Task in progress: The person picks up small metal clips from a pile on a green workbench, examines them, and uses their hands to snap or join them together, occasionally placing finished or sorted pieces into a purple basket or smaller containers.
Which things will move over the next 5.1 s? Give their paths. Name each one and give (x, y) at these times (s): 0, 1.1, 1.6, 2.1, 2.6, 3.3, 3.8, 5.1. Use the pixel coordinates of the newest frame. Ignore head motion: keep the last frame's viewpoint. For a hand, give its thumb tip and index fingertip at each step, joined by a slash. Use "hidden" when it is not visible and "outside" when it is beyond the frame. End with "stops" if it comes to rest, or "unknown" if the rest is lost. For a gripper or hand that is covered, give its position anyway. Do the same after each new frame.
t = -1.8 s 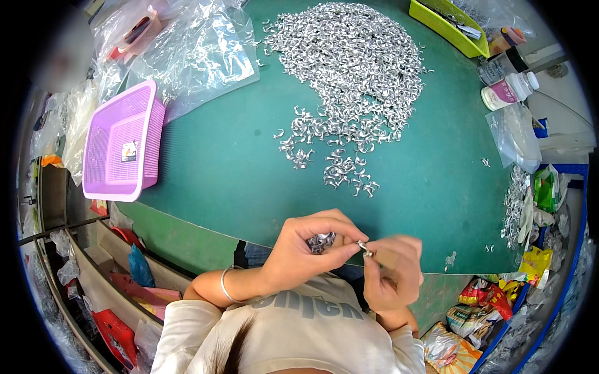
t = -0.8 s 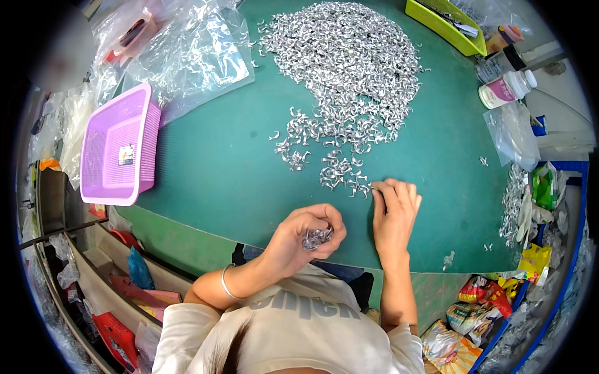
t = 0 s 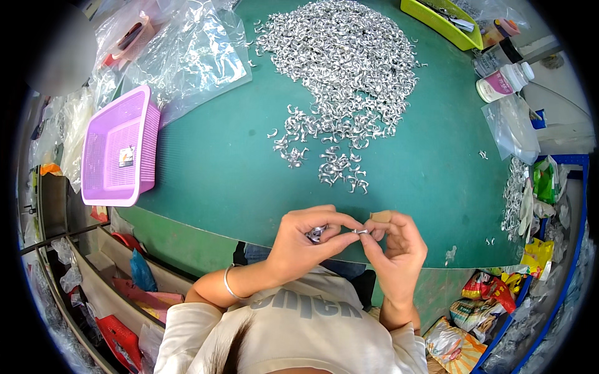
handful of silver metal clips: (315, 234) (134, 180) (229, 214) (271, 216) (311, 218) (308, 241) (307, 243) (321, 222)
curved silver metal clip: (360, 231) (158, 139) hidden hidden hidden hidden hidden hidden
curved silver metal clip: hidden hidden (365, 200) (365, 200) (351, 215) (355, 241) (354, 248) hidden
curved silver metal clip: hidden hidden hidden hidden hidden (363, 206) (363, 206) (356, 226)
left hand: (351, 239)/(357, 228) (151, 151)/(147, 143) (258, 194)/(258, 182) (339, 222)/(343, 208) (340, 223)/(343, 212) (345, 247)/(350, 236) (343, 247)/(351, 238) (348, 223)/(356, 222)
right hand: (360, 237)/(375, 218) (386, 209)/(394, 192) (375, 198)/(379, 192) (376, 202)/(382, 192) (352, 225)/(356, 208) (356, 247)/(374, 227) (351, 257)/(379, 238) (358, 236)/(372, 226)

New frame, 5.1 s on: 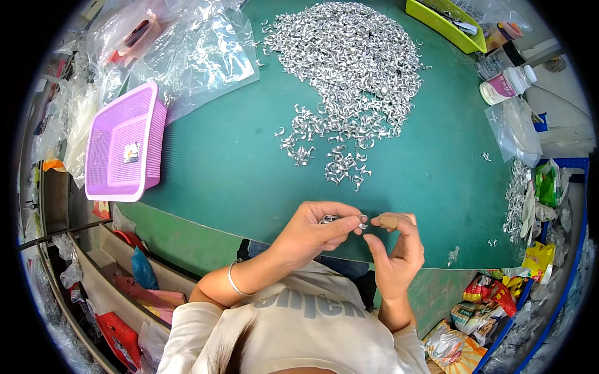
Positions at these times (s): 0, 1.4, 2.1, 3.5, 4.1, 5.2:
handful of silver metal clips: (328, 220) (317, 239) (311, 216) (318, 235) (314, 236) (322, 228)
curved silver metal clip: hidden hidden (368, 196) (360, 235) (339, 225) hidden
curved silver metal clip: hidden hidden hidden (369, 189) (369, 189) (357, 232)
left hand: (354, 221)/(362, 220) (326, 217)/(334, 231) (332, 208)/(344, 208) (351, 239)/(360, 230) (336, 219)/(347, 221) (345, 229)/(357, 226)
right hand: (364, 234)/(378, 224) (373, 195)/(381, 177) (372, 197)/(375, 191) (359, 241)/(377, 226) (389, 208)/(396, 200) (354, 238)/(364, 229)

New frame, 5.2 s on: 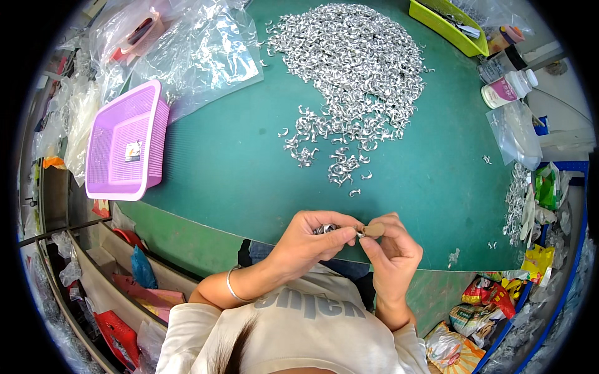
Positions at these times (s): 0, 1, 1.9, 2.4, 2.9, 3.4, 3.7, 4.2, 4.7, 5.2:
handful of silver metal clips: (325, 229) (319, 234) (301, 225) (307, 233) (304, 243) (171, 184) (112, 186) (303, 233) (301, 241) (301, 242)
curved silver metal clip: (360, 234) (356, 239) (353, 219) (351, 231) (352, 239) (201, 157) hidden hidden hidden hidden
curved silver metal clip: (355, 193) (355, 193) (355, 193) (355, 193) (355, 193) (355, 193) (355, 194) (343, 229) (343, 244) (342, 245)
left hand: (349, 230)/(360, 228) (351, 237)/(358, 227) (333, 229)/(338, 211) (341, 234)/(344, 228) (341, 245)/(346, 233) (191, 159)/(190, 152) (119, 161)/(112, 154) (338, 236)/(339, 223) (335, 246)/(342, 231) (337, 250)/(340, 239)
right hand: (357, 240)/(367, 231) (355, 246)/(365, 235) (360, 223)/(351, 214) (358, 234)/(349, 224) (356, 244)/(353, 230) (378, 208)/(380, 192) (364, 196)/(365, 189) (347, 234)/(353, 228) (342, 250)/(356, 239) (345, 247)/(354, 239)

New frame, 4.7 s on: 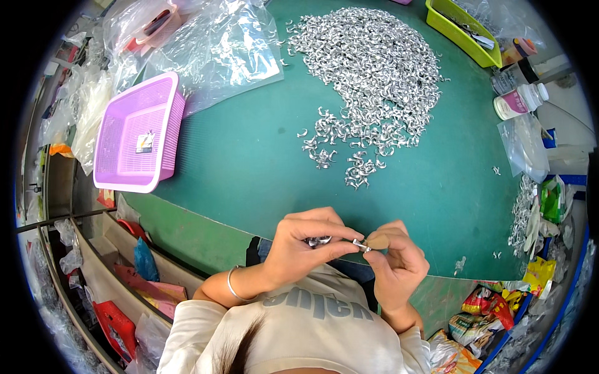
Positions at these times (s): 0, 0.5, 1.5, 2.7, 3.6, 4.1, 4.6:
handful of silver metal clips: (317, 241) (318, 243) (320, 242) (325, 229) (329, 230) (331, 230) (323, 226)
curved silver metal clip: (361, 246) (361, 247) (338, 232) hidden hidden hidden hidden
left hand: (351, 248)/(359, 234) (353, 252)/(356, 241) (334, 228)/(337, 235) (354, 235)/(358, 223) (354, 236)/(363, 231) (354, 238)/(363, 231) (336, 205)/(341, 218)
right hand: (357, 253)/(371, 242) (361, 250)/(370, 242) (372, 195)/(382, 179) (367, 231)/(369, 228) (357, 247)/(367, 236) (355, 248)/(367, 237) (377, 199)/(382, 192)

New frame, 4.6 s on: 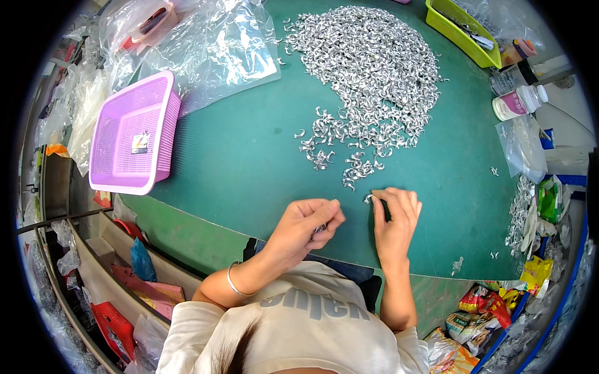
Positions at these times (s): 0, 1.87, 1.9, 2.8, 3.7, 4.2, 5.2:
handful of silver metal clips: (320, 228) (316, 220) (318, 220) (325, 224) (318, 225) (320, 223) (185, 176)
curved silver metal clip: hidden (359, 207) (357, 210) (353, 233) hidden hidden hidden
left hand: (333, 207)/(339, 220) (347, 225)/(345, 207) (351, 230)/(347, 208) (343, 221)/(350, 232) (348, 223)/(350, 211) (345, 224)/(354, 223) (205, 154)/(202, 140)
right hand: (374, 200)/(380, 193) (364, 208)/(368, 204) (363, 211)/(366, 206) (357, 238)/(363, 225) (359, 216)/(364, 211) (356, 236)/(365, 222) (365, 187)/(365, 170)

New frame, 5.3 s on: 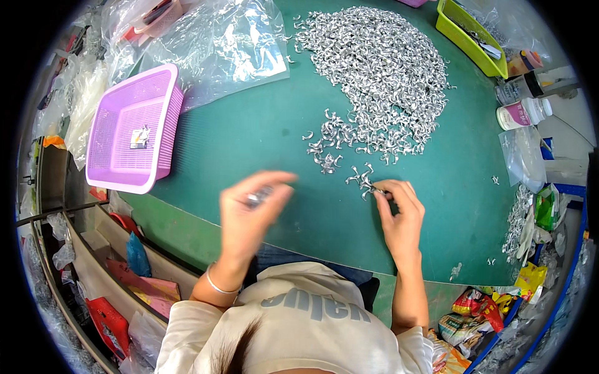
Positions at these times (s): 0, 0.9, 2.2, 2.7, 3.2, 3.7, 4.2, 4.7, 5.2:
handful of silver metal clips: (258, 196) (317, 226) (166, 170) (280, 205) (310, 213) (315, 213) (156, 177) (280, 208) (322, 220)
curved silver metal clip: (378, 191) (359, 223) (192, 135) hidden hidden hidden hidden hidden hidden
curved silver metal clip: hidden hidden hidden hidden (357, 172) (360, 167) (182, 142) hidden hidden
curved silver metal clip: hidden hidden hidden hidden hidden hidden (369, 174) (371, 175) (363, 215)
left hand: (286, 189)/(289, 177) (348, 229)/(354, 215) (185, 143)/(182, 135) (305, 196)/(308, 182) (333, 204)/(336, 189) (338, 205)/(340, 190) (174, 146)/(175, 141) (309, 200)/(312, 191) (354, 221)/(360, 207)
right hand: (377, 194)/(379, 184) (361, 230)/(362, 219) (380, 198)/(385, 187) (365, 176)/(367, 173) (367, 177)/(370, 174) (365, 178)/(368, 171) (390, 199)/(394, 187) (379, 180)/(380, 172) (367, 224)/(369, 216)

